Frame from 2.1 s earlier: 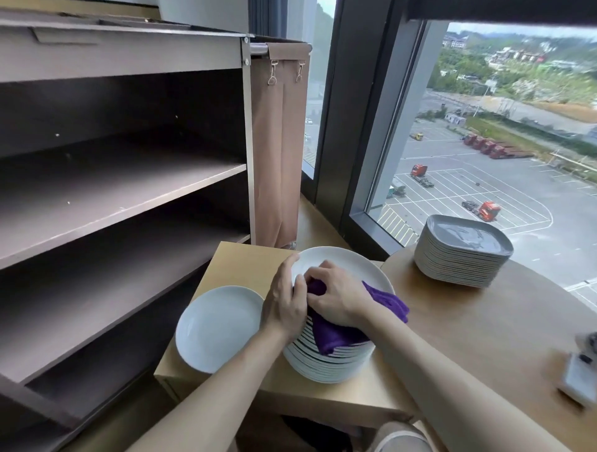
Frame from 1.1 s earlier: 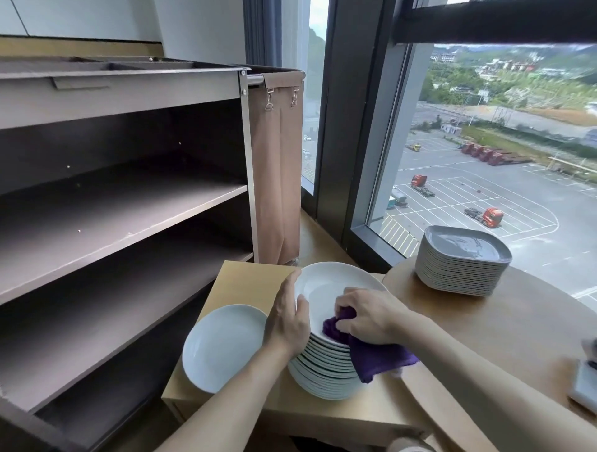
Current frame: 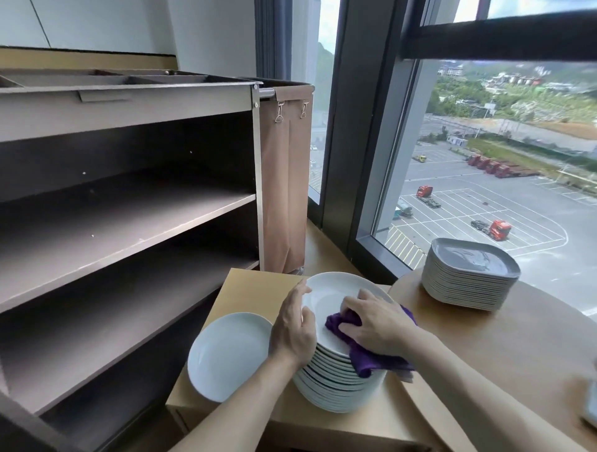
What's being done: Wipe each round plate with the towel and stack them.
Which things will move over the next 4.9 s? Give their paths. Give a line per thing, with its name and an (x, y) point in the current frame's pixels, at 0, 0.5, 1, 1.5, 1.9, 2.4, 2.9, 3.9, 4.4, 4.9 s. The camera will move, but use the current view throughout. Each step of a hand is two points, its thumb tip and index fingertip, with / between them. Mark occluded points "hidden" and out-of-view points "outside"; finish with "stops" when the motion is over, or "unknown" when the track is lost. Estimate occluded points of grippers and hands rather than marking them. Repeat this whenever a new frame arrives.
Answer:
purple towel: (370, 347) (355, 324) (378, 323) (365, 358) (363, 354) (363, 362) (369, 370) (355, 367) (353, 372) (351, 372)
round white plate: (347, 314) (347, 314) (347, 314) (347, 314) (347, 315) (348, 318) (348, 317) (257, 302) (230, 344) (234, 352)
left hand: (305, 307)/(309, 283) (308, 306)/(309, 280) (309, 314)/(317, 301) (318, 309)/(317, 303) (323, 339)/(329, 342) (330, 347)/(326, 339) (331, 337)/(325, 338) (226, 330)/(218, 333) (208, 395)/(203, 391) (212, 384)/(214, 391)
right hand: (336, 321)/(344, 319) (305, 299)/(311, 295) (350, 290)/(361, 293) (336, 314)/(347, 322) (336, 311)/(350, 322) (347, 315)/(355, 319) (356, 323)/(361, 321) (345, 315)/(352, 321) (342, 320)/(348, 323) (341, 322)/(347, 323)

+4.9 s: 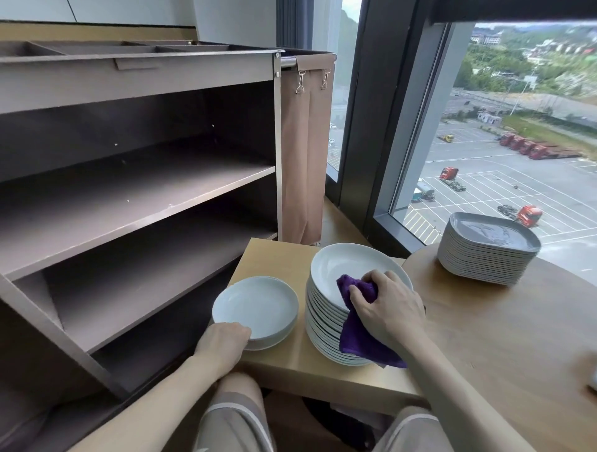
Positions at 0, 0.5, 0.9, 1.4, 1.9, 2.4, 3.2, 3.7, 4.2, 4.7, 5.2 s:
purple towel: (363, 326) (370, 329) (371, 324) (385, 275) (383, 305) (363, 291) (374, 309) (365, 286) (410, 306) (367, 315) (399, 285)
left hand: (237, 334)/(238, 340) (303, 283)/(300, 260) (335, 261)/(325, 242) (331, 267)/(332, 245) (358, 286)/(332, 241) (354, 316)/(326, 240) (357, 314)/(327, 248) (356, 314)/(328, 240) (359, 315)/(332, 245) (351, 314)/(327, 242) (356, 314)/(329, 244)
right hand: (355, 281)/(361, 284) (346, 285)/(354, 292) (334, 285)/(341, 289) (337, 254)/(344, 252) (362, 283)/(360, 276) (323, 271)/(324, 262) (347, 295)/(349, 286) (327, 263)/(332, 256) (382, 281)/(385, 277) (334, 292)/(332, 287) (362, 258)/(367, 255)

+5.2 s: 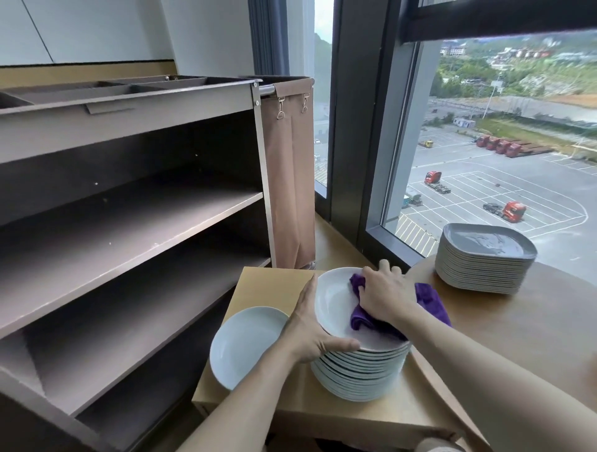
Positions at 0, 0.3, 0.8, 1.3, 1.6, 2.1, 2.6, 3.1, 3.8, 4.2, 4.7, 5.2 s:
purple towel: (401, 308) (414, 344) (362, 334) (395, 309) (403, 340) (378, 344) (377, 344) (380, 344) (379, 348) (377, 350) (369, 351) (371, 352)
round white plate: (364, 309) (362, 309) (363, 306) (362, 309) (360, 308) (362, 307) (360, 305) (360, 300) (356, 305) (329, 300) (243, 308) (244, 345)
left hand: (361, 348)/(325, 272) (362, 346)/(326, 274) (356, 345)/(322, 271) (362, 346)/(327, 276) (363, 345)/(331, 281) (362, 344)/(323, 278) (358, 342)/(319, 282) (359, 339)/(322, 276) (335, 342)/(320, 313) (321, 333)/(297, 311) (239, 344)/(218, 338) (251, 381)/(228, 378)
right hand: (359, 283)/(364, 279) (381, 319)/(387, 317) (329, 317)/(327, 309) (359, 285)/(365, 281) (369, 308)/(378, 309) (361, 309)/(366, 307) (362, 304)/(366, 299) (369, 307)/(370, 301) (367, 307)/(369, 302) (364, 308)/(365, 301) (355, 310)/(355, 304) (353, 311)/(354, 311)

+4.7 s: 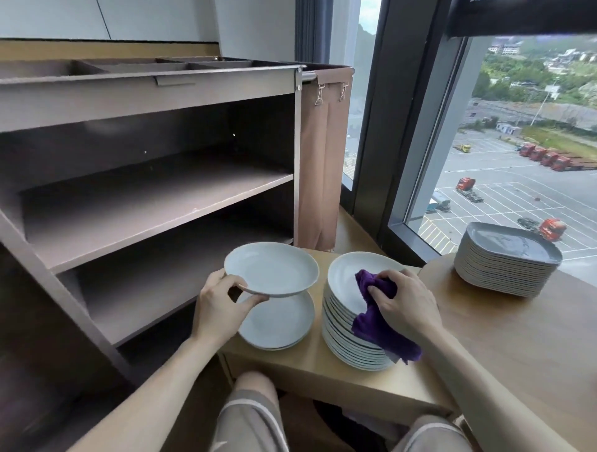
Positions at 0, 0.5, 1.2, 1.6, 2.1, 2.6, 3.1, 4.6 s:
purple towel: (381, 322) (382, 323) (385, 324) (384, 328) (379, 299) (413, 297) (394, 320) (393, 327)
round white plate: (271, 268) (267, 303) (274, 308) stops
left hand: (264, 299)/(248, 291) (269, 335)/(251, 329) (285, 337)/(258, 322) (346, 284)/(334, 253) (341, 283)/(335, 254) (345, 285)/(335, 257) (372, 316)/(353, 262) (369, 319)/(351, 258)
right hand: (372, 283)/(372, 279) (370, 285)/(370, 286) (367, 288)/(371, 290) (369, 297)/(363, 292) (347, 273)/(342, 269) (397, 283)/(392, 277) (371, 289)/(372, 300) (364, 292)/(373, 304)

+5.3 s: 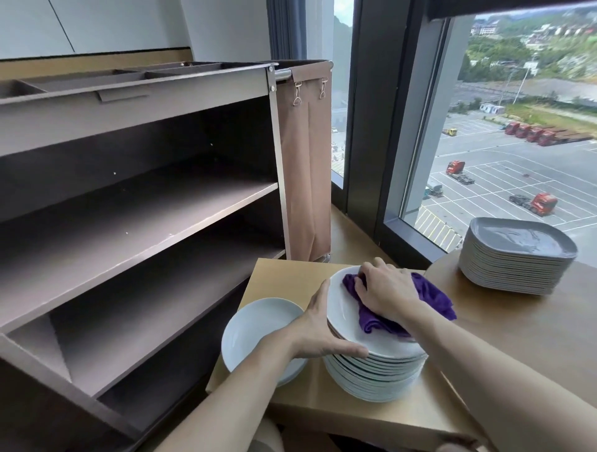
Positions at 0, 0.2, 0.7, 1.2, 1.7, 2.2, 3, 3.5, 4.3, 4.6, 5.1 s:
purple towel: (399, 305) (425, 306) (414, 363) (388, 308) (438, 327) (394, 355) (422, 304) (414, 343) (403, 348) (403, 344) (402, 340)
round white plate: (379, 311) (379, 312) (379, 309) (377, 310) (376, 312) (378, 308) (377, 310) (376, 312) (377, 310) (377, 305) (368, 302)
right hand: (354, 275)/(363, 277) (384, 278)/(394, 281) (375, 323)/(389, 333) (343, 275)/(351, 279) (395, 300)/(407, 309) (353, 319)/(370, 329) (390, 278)/(396, 283) (376, 303)/(395, 316) (356, 312)/(380, 313) (361, 307)/(383, 310) (374, 295)/(397, 303)

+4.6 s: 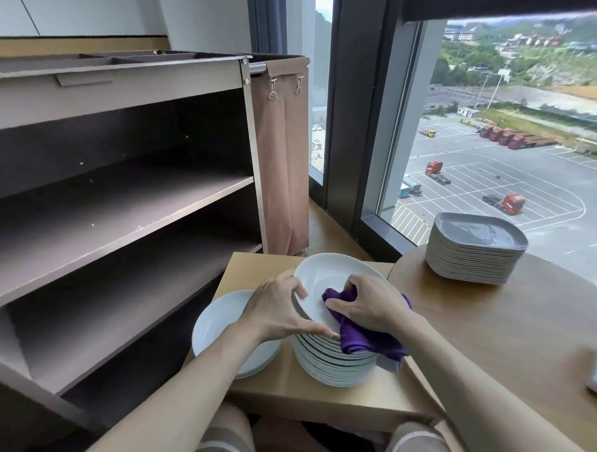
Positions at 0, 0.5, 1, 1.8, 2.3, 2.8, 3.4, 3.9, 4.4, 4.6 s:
purple towel: (367, 330) (364, 326) (355, 332) (350, 343) (353, 343) (375, 333) (355, 334) (380, 295) (369, 331) (358, 327)
round white plate: (342, 294) (334, 290) (247, 283) (231, 328) stops
left hand: (336, 334)/(304, 298) (328, 338)/(300, 296) (256, 327)/(215, 310) (250, 359)/(212, 356) (261, 375)/(215, 353) (331, 308)/(295, 259) (339, 336)/(298, 273) (337, 329)/(297, 272) (342, 339)/(312, 273) (339, 345)/(305, 272)
right hand: (327, 296)/(349, 299) (340, 284)/(361, 291) (328, 285)/(349, 290) (324, 297)/(346, 305) (326, 299)/(344, 305) (349, 295)/(362, 293) (314, 310)/(314, 307) (335, 273)/(337, 268) (352, 321)/(339, 305) (336, 322)/(326, 308)

